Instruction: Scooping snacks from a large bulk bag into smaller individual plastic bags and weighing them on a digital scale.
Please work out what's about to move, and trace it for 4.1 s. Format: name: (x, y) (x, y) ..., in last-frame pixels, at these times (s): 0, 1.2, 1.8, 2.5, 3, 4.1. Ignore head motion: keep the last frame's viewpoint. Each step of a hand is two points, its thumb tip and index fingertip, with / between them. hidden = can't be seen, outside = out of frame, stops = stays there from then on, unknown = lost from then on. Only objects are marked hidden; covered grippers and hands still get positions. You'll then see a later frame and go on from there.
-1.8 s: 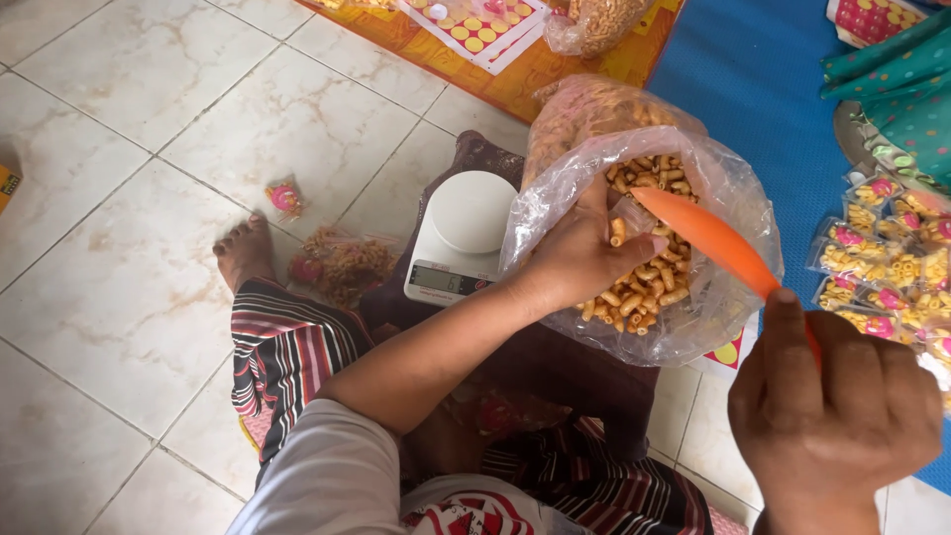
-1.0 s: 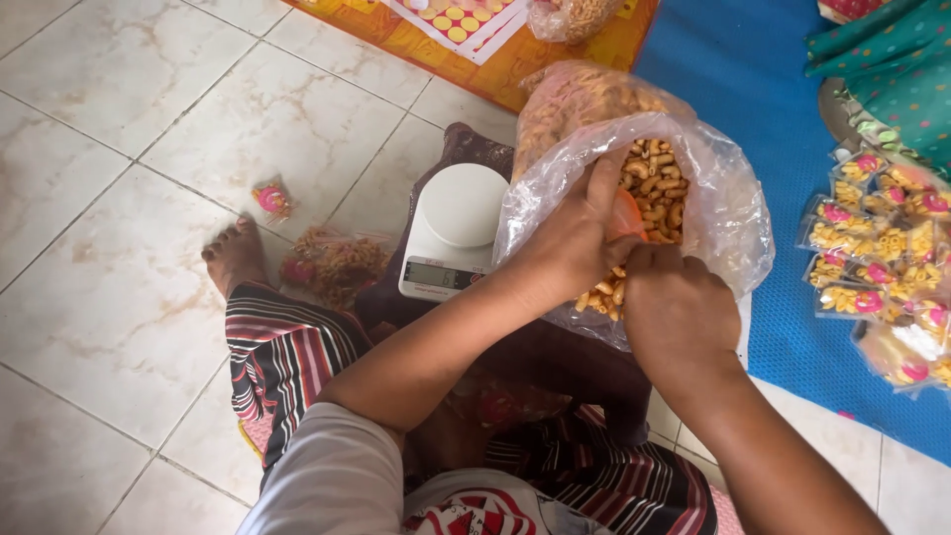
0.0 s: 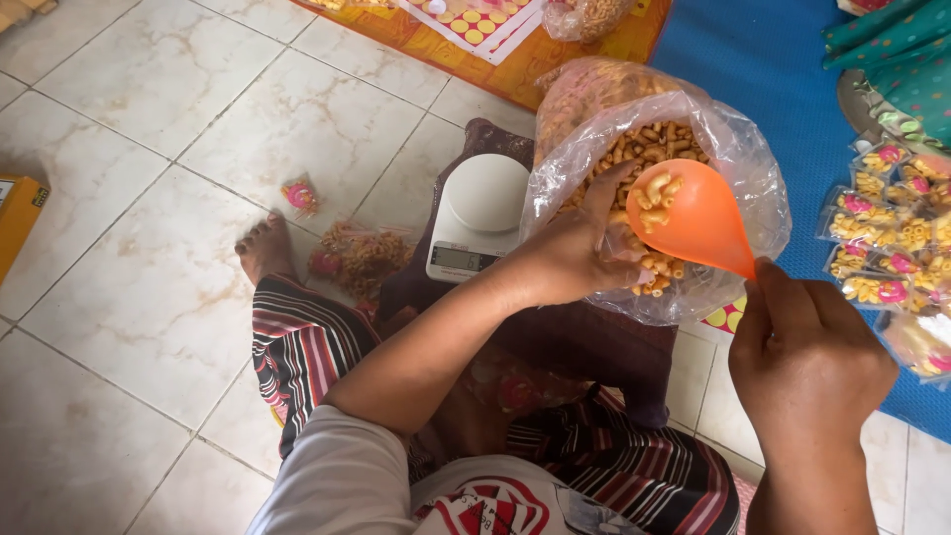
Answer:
orange plastic scoop: (692, 214) (636, 177) (684, 135) (744, 160) (627, 252) (629, 220)
small clear plastic snack bag: (623, 241) hidden (624, 228) (647, 263) (521, 243) (551, 284)
left hand: (629, 275)/(629, 164) (664, 262)/(670, 247) (622, 255)/(647, 197) (646, 303)/(679, 245) (502, 201)/(562, 194) (545, 246)/(593, 219)
right hand: (777, 290)/(771, 263) (691, 252)/(682, 233) (777, 212)/(768, 187) (740, 267)/(729, 238) (697, 284)/(691, 261) (676, 262)/(679, 261)

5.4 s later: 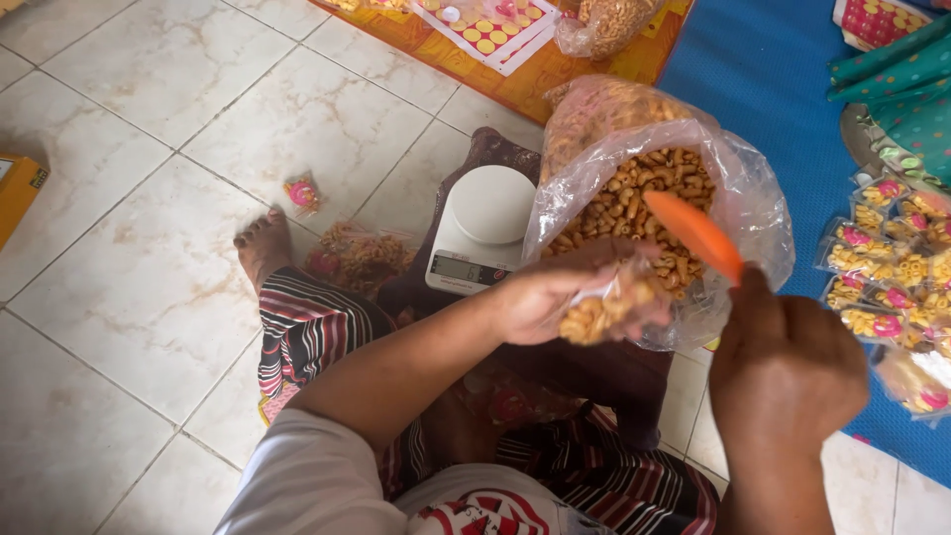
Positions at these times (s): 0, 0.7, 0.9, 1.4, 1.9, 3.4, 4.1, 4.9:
orange plastic scoop: (694, 232) (663, 230) (687, 237) (697, 217) (698, 198) (690, 291) (767, 292) (924, 506)
small clear plastic snack bag: (609, 303) (579, 305) (592, 296) (619, 268) (626, 242) (615, 333) (624, 322) (792, 467)
left hand: (610, 267)/(657, 253) (577, 257)/(615, 250) (591, 245)/(626, 267) (614, 211)/(663, 240) (616, 198)/(664, 202) (605, 342)/(640, 305) (606, 336)/(636, 304) (607, 357)/(650, 321)
right hand: (763, 289)/(759, 266) (721, 289)/(722, 265) (754, 300)/(761, 278) (761, 269)/(778, 259) (765, 250)/(775, 243) (675, 330)/(675, 306) (677, 327)/(679, 316) (835, 458)/(870, 439)

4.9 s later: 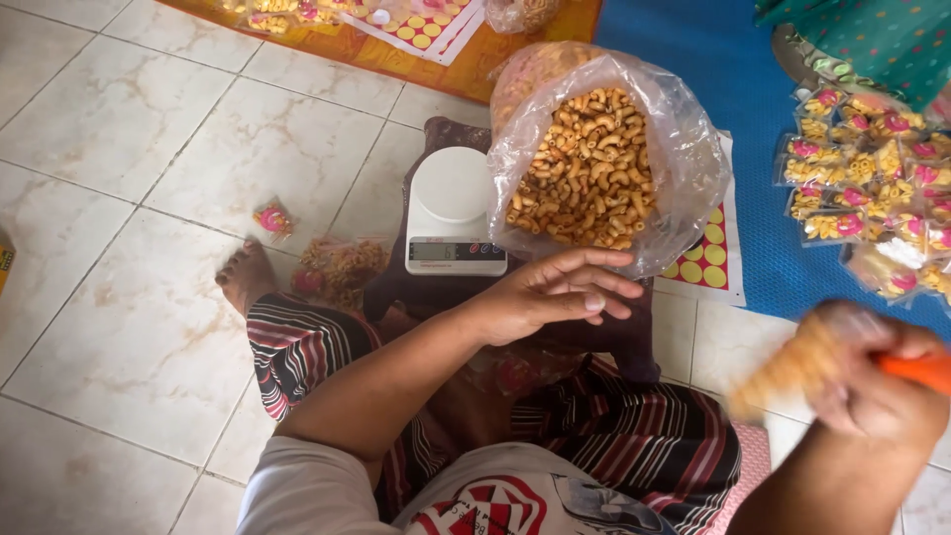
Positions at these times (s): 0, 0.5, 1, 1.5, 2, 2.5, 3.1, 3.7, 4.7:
orange plastic scoop: (915, 370) (838, 254) (836, 298) (647, 235) (639, 194) (580, 167) (634, 161) (624, 158) (623, 158)
small clear plastic snack bag: (791, 366) (737, 329) (691, 298) (575, 276) (537, 240) (530, 224) (562, 250) (567, 225) (568, 218)
left hand: (596, 300)/(629, 258) (599, 289)/(625, 255) (583, 255)/(605, 231) (583, 294)/(604, 259) (515, 206)/(566, 199) (519, 192)/(540, 154) (531, 202)/(569, 195) (544, 177)/(584, 182) (552, 179)/(576, 168)
right hand: (828, 348)/(855, 321) (843, 335)/(860, 332) (738, 316)/(756, 300) (644, 281)/(629, 252) (720, 255)/(727, 192) (619, 203)/(619, 190) (691, 220)/(681, 190) (701, 201)/(698, 178) (719, 185)/(704, 185)

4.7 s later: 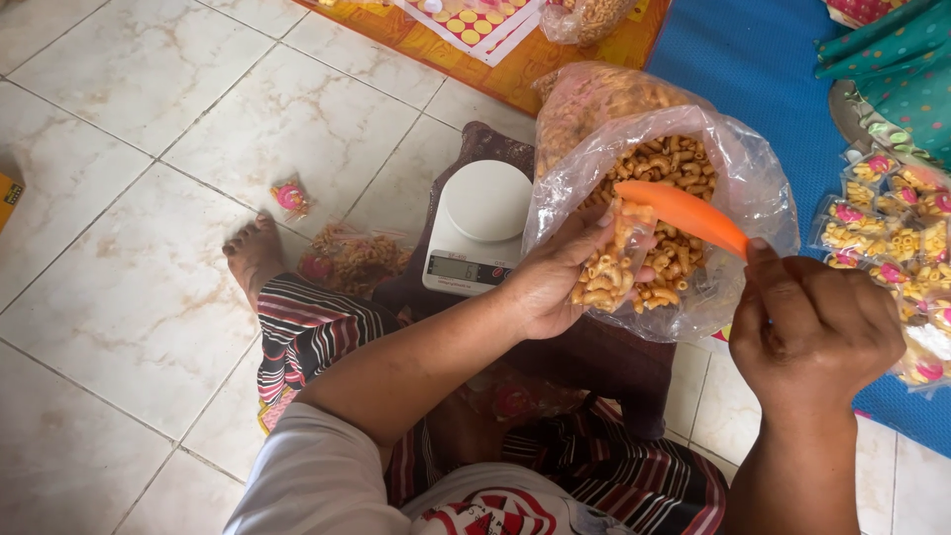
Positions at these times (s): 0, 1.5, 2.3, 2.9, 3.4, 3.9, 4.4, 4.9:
orange plastic scoop: (684, 213) (674, 257) (776, 384) (745, 315) (770, 323) (745, 328) (722, 340) (700, 346)
small clear plastic snack bag: (614, 263) (605, 311) (668, 388) (616, 328) (622, 334) (616, 331) (600, 357) (570, 337)
left hand: (605, 222)/(629, 212) (613, 324)/(638, 284) (592, 282)/(620, 260) (612, 309)/(620, 305) (619, 314)/(623, 307) (615, 303)/(617, 303) (616, 340)/(619, 336) (573, 299)/(579, 310)
right hand: (783, 260)/(769, 258) (679, 314)/(675, 276) (741, 412)/(740, 377) (669, 346)/(681, 344) (669, 340)/(684, 331) (647, 338)/(663, 325) (629, 339)/(646, 336) (628, 340)/(629, 333)

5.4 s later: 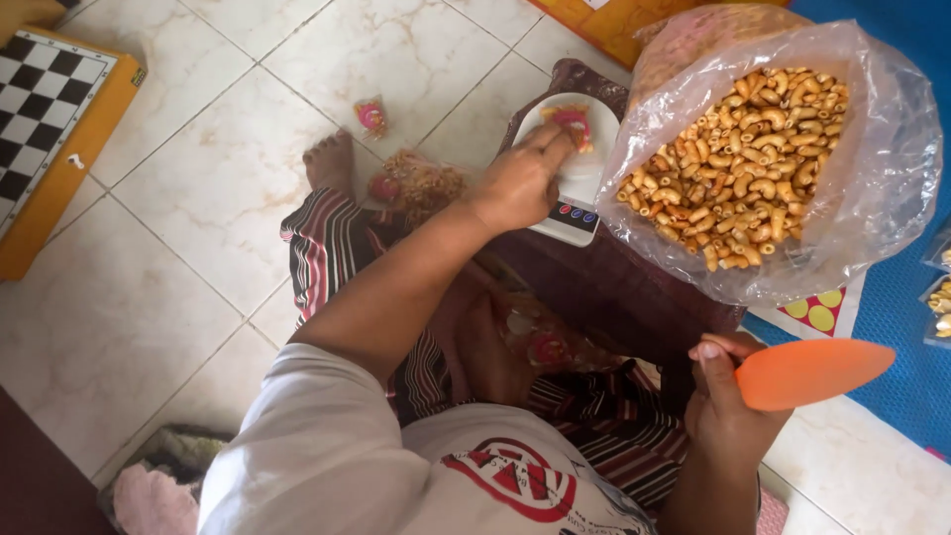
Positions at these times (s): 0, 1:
orange plastic scoop: (810, 373) (536, 331)
left hand: (550, 179)/(574, 146) (519, 138)/(534, 93)
right hand: (708, 350)/(716, 347) (572, 367)/(569, 346)

